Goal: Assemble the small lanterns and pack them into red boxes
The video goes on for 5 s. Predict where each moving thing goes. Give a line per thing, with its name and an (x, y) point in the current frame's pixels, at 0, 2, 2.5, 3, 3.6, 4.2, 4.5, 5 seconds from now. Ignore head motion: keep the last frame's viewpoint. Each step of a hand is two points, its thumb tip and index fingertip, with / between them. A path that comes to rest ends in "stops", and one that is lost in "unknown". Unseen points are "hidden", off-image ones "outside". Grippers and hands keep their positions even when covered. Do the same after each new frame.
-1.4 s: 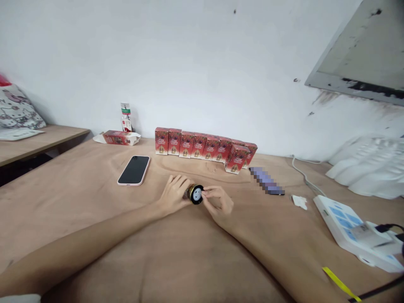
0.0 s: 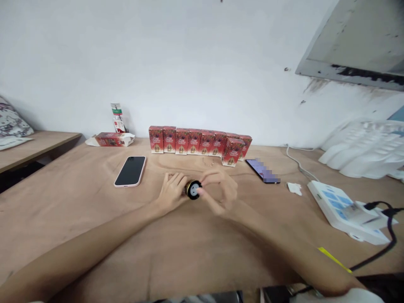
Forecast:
small black and gold lantern: hidden (192, 190) (195, 192) (182, 181) (171, 168) (173, 166) (177, 168) (185, 177)

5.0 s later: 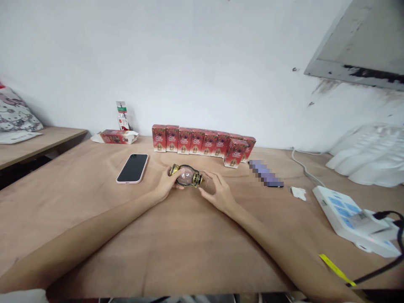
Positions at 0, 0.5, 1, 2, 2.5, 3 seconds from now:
left hand: (186, 169)/(182, 169) (187, 169)/(185, 171) (188, 171)/(186, 172) (189, 174)/(184, 171) (189, 174)/(184, 171) (191, 178)/(183, 173)
right hand: (201, 188)/(203, 172) (200, 190)/(201, 175) (201, 190)/(200, 175) (203, 190)/(203, 176) (202, 192)/(205, 176) (210, 181)/(212, 170)

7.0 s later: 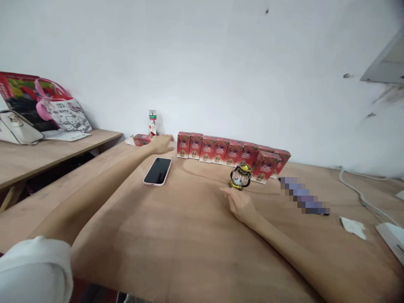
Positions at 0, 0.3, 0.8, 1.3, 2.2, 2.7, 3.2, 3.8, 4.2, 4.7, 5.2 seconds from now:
red lantern box with white flaps: (141, 140) (142, 142) (183, 150) (205, 186) (200, 187) (202, 187) (200, 189) (204, 190) (207, 190) (214, 182) (214, 196)
left hand: (174, 147)/(173, 141) (156, 143)/(154, 136) (185, 156)/(184, 145) (206, 201)/(216, 197) (210, 203)/(212, 193) (210, 204)/(217, 194) (208, 203)/(214, 197) (211, 211)/(216, 197) (212, 223)/(214, 205) (209, 178)/(194, 143) (210, 203)/(200, 169)
right hand: (229, 194)/(217, 191) (228, 195)/(218, 188) (221, 199)/(220, 187) (224, 194)/(224, 191) (217, 200)/(217, 190) (223, 196)/(225, 192) (218, 205)/(219, 198) (217, 205)/(221, 198) (213, 211)/(215, 190) (210, 215)/(199, 209) (235, 182)/(242, 167)

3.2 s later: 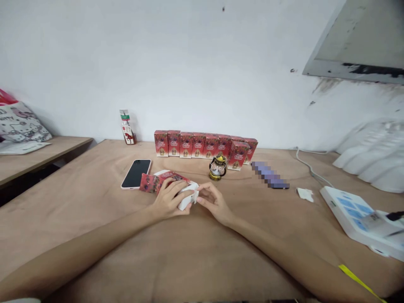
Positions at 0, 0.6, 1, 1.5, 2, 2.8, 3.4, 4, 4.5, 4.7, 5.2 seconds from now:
small black and gold lantern: (218, 168) (218, 168) (218, 168) (218, 168) (217, 168) (198, 166) (197, 168) (198, 179) (197, 183) stops
red lantern box with white flaps: (174, 187) (178, 188) (182, 188) (185, 179) (187, 192) (191, 199) (193, 194) stops
left hand: (189, 199)/(193, 193) (192, 206)/(194, 192) (194, 217)/(194, 200) (186, 176)/(168, 143) (191, 199)/(178, 168) (195, 204)/(185, 173) (195, 207)/(179, 169) (196, 208)/(178, 169) (196, 206)/(188, 173) unknown
right hand: (198, 200)/(198, 193) (196, 199)/(200, 192) (194, 206)/(194, 186) (193, 210)/(181, 207) (213, 175)/(216, 161) (203, 155)/(205, 129) (192, 174)/(193, 154) (195, 183)/(199, 185) unknown

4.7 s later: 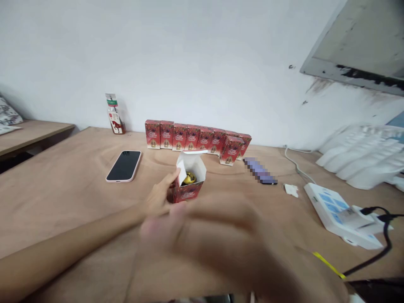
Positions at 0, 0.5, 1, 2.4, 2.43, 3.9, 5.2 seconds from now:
red lantern box with white flaps: (184, 188) (182, 189) (181, 190) (205, 164) (208, 160) (215, 147) (215, 147)
red lantern box: (153, 134) (153, 134) (153, 134) (153, 134) (153, 134) (151, 136) (175, 146)
red lantern box: (167, 135) (167, 135) (167, 135) (167, 135) (167, 135) (164, 137) (188, 147)

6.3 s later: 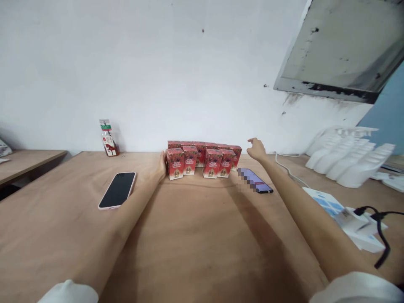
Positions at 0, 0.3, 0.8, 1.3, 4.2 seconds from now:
red lantern box: (175, 164) (174, 164) (173, 165) (173, 164) (154, 166)
red lantern box: (226, 163) (223, 163) (215, 163) stops
red lantern box: (235, 157) (235, 157) (233, 157) (235, 157) (211, 166)
left hand: (163, 150)/(173, 149) (164, 150)/(175, 150) (164, 150)/(175, 151) (156, 152)/(158, 148) (156, 174)/(152, 161)
right hand: (245, 152)/(241, 144) (228, 174)/(224, 168) (231, 156)/(237, 142) (229, 159)/(246, 143) (205, 191)/(210, 180)

